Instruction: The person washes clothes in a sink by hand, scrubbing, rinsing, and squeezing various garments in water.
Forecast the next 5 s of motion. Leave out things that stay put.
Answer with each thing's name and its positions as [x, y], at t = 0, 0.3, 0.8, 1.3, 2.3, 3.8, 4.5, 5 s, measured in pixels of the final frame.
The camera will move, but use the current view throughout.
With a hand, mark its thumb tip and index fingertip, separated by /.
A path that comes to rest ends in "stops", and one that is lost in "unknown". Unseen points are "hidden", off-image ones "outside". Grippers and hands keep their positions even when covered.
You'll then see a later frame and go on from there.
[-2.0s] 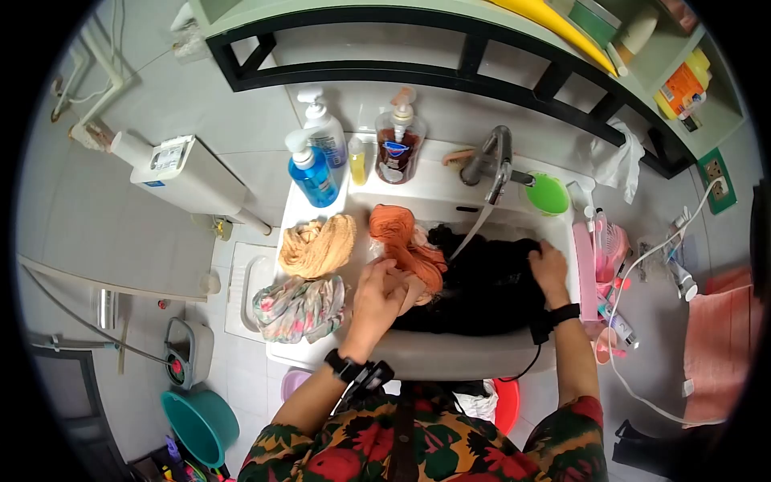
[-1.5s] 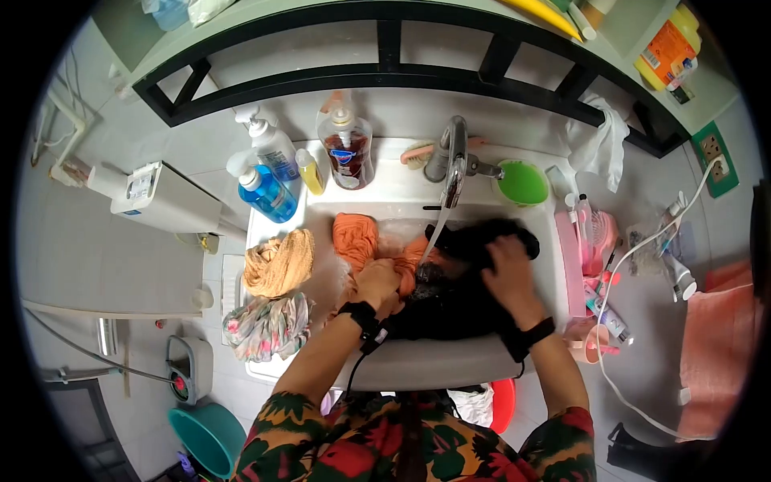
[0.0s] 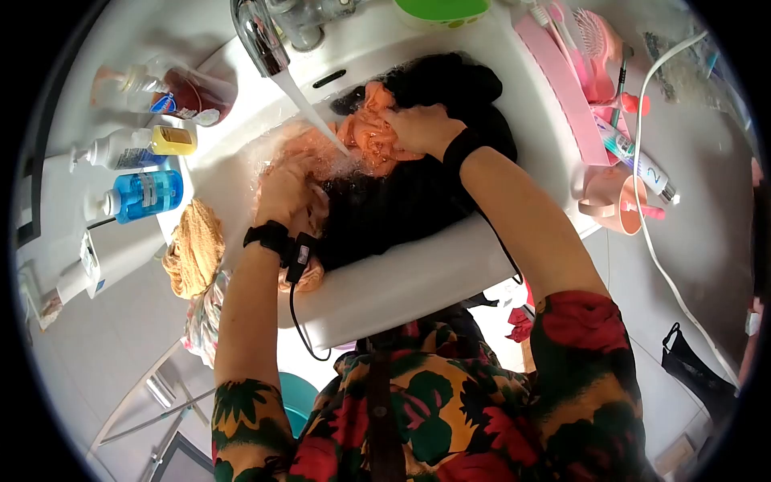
orange garment: [359, 135] [361, 157] [321, 117] [346, 155] [329, 148] [328, 170] [338, 161] [334, 160]
pale peach garment: [295, 199] [311, 219] [299, 202] [285, 168] [293, 205] [280, 176] stops
left hand: [310, 191]/[315, 173] [308, 212]/[310, 195] [239, 184]/[220, 179] [331, 201]/[324, 162] [270, 201]/[257, 194] [298, 212]/[304, 191] [337, 200]/[321, 173] [349, 189]/[339, 171]
right hand: [397, 141]/[393, 120] [424, 157]/[423, 152] [412, 126]/[420, 90] [391, 179]/[367, 139] [398, 134]/[391, 126] [374, 163]/[374, 156] [388, 155]/[389, 138] [367, 151]/[360, 124]

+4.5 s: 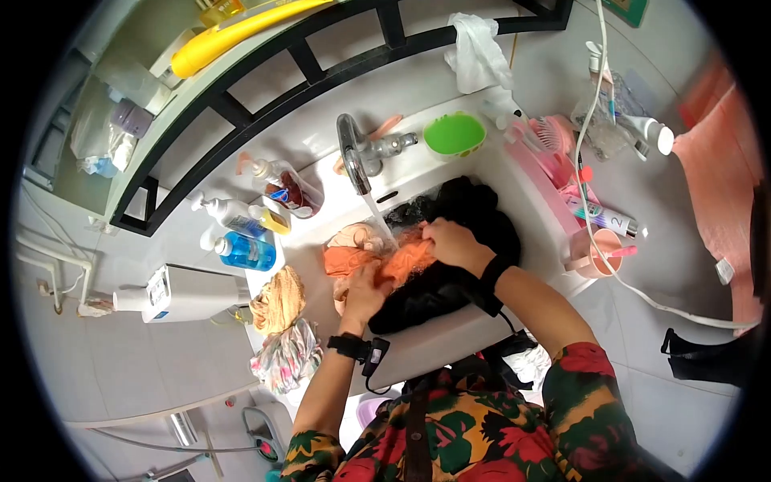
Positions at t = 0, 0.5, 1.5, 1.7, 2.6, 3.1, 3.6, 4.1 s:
orange garment: [392, 259] [387, 252] [325, 224] [373, 244] [399, 239] [404, 221] [397, 217] [400, 257]
left hand: [391, 279]/[381, 261] [400, 278]/[392, 266] [303, 211]/[298, 184] [348, 225]/[349, 209] [400, 268]/[398, 259] [420, 288]/[397, 251] [339, 225]/[341, 221] [376, 273]/[367, 245]
right hand: [426, 249]/[427, 238] [413, 250]/[408, 230] [340, 216]/[330, 174] [383, 224]/[372, 193] [426, 245]/[421, 238] [405, 192]/[398, 184] [481, 137]/[465, 129] [420, 259]/[417, 232]

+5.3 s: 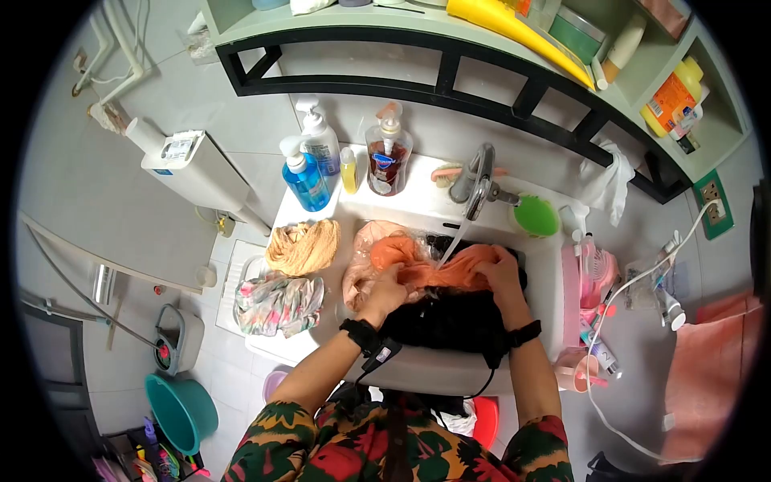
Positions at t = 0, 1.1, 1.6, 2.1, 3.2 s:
orange garment: [436, 269] [480, 267] [456, 290] [420, 300] [431, 306]
left hand: [411, 281]/[403, 261] [428, 249]/[438, 247] [423, 283]/[441, 280] [418, 297]/[418, 272] [435, 322]/[424, 285]
right hand: [479, 265]/[479, 254] [550, 254]/[542, 235] [478, 273]/[469, 256] [431, 276]/[440, 244] [441, 278]/[446, 272]

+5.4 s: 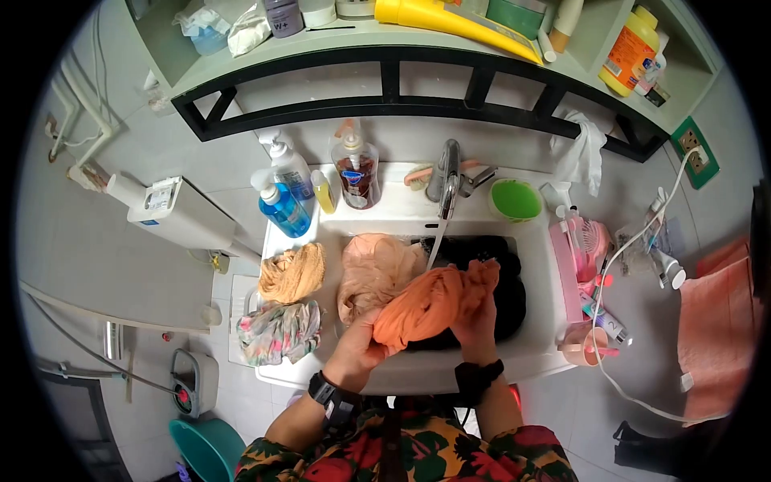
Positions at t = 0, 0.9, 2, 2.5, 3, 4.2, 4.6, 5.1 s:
orange garment: [431, 302] [437, 299] [421, 295] [447, 292] [432, 320] [404, 344] [405, 347] [410, 334]
left hand: [389, 307]/[404, 304] [443, 347]/[454, 338] [386, 286]/[382, 272] [446, 329]/[450, 326] [448, 383]/[451, 376] [391, 378]/[397, 330] [414, 368]/[418, 333] [427, 335]/[426, 331]
right hand: [488, 285]/[476, 263] [437, 280]/[433, 276] [446, 288]/[464, 258] [452, 266]/[441, 276] [419, 313]/[423, 303] [450, 309]/[422, 285] [401, 339]/[396, 319] [386, 298]/[392, 294]

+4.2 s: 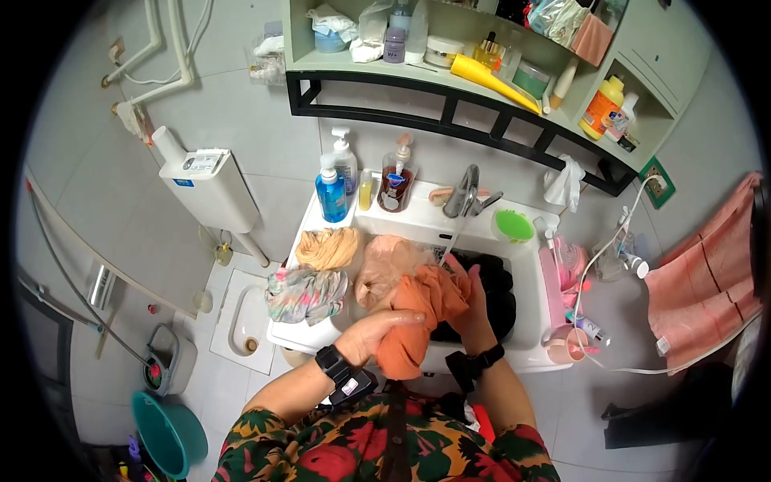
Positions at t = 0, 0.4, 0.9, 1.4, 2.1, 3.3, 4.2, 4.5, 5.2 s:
orange garment: [422, 311] [425, 309] [421, 313] [410, 293] [294, 271] [329, 265] stops
pale peach garment: [388, 265] [388, 265] [388, 265] [388, 265] [388, 265] [411, 262] [422, 279] [434, 281] [432, 278]
left hand: [422, 316]/[425, 286] [441, 308]/[443, 287] [443, 303]/[440, 303] [417, 287]/[418, 278] [278, 258]/[275, 248] [318, 235]/[292, 225] [424, 274]/[422, 270] [437, 278]/[437, 272] [414, 291]/[410, 276]
right hand: [469, 269]/[446, 256] [435, 281]/[432, 264] [413, 268]/[416, 269] [419, 260]/[414, 250] [323, 296]/[315, 259] [436, 259]/[440, 250] [442, 264]/[438, 264] [450, 263]/[452, 264] [436, 292]/[432, 272]

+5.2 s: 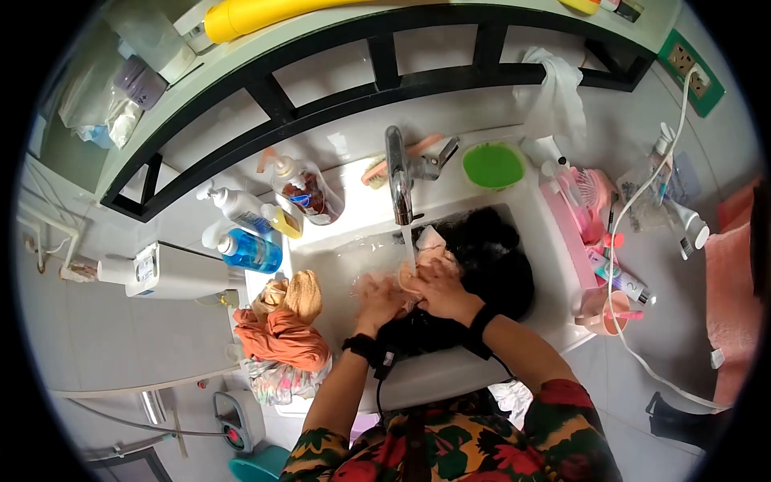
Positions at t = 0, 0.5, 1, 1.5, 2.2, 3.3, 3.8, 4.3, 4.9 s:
pale peach garment: [416, 271] [411, 270] [432, 272] [404, 264] [414, 281] [418, 275] [417, 309] [419, 290] [436, 267]
left hand: [400, 297]/[390, 278] [404, 295]/[396, 273] [435, 286]/[441, 274] [407, 288]/[398, 263] [410, 280]/[402, 281] [375, 294]/[368, 283] [400, 279]/[411, 267] [416, 268]/[415, 252] [365, 271]/[353, 258]
right hand: [423, 295]/[408, 274] [415, 296]/[407, 281] [451, 253]/[449, 248] [418, 283]/[415, 257] [418, 281]/[419, 249] [436, 272]/[439, 260] [439, 309]/[426, 297] [433, 277]/[428, 254] [476, 256]/[486, 243]

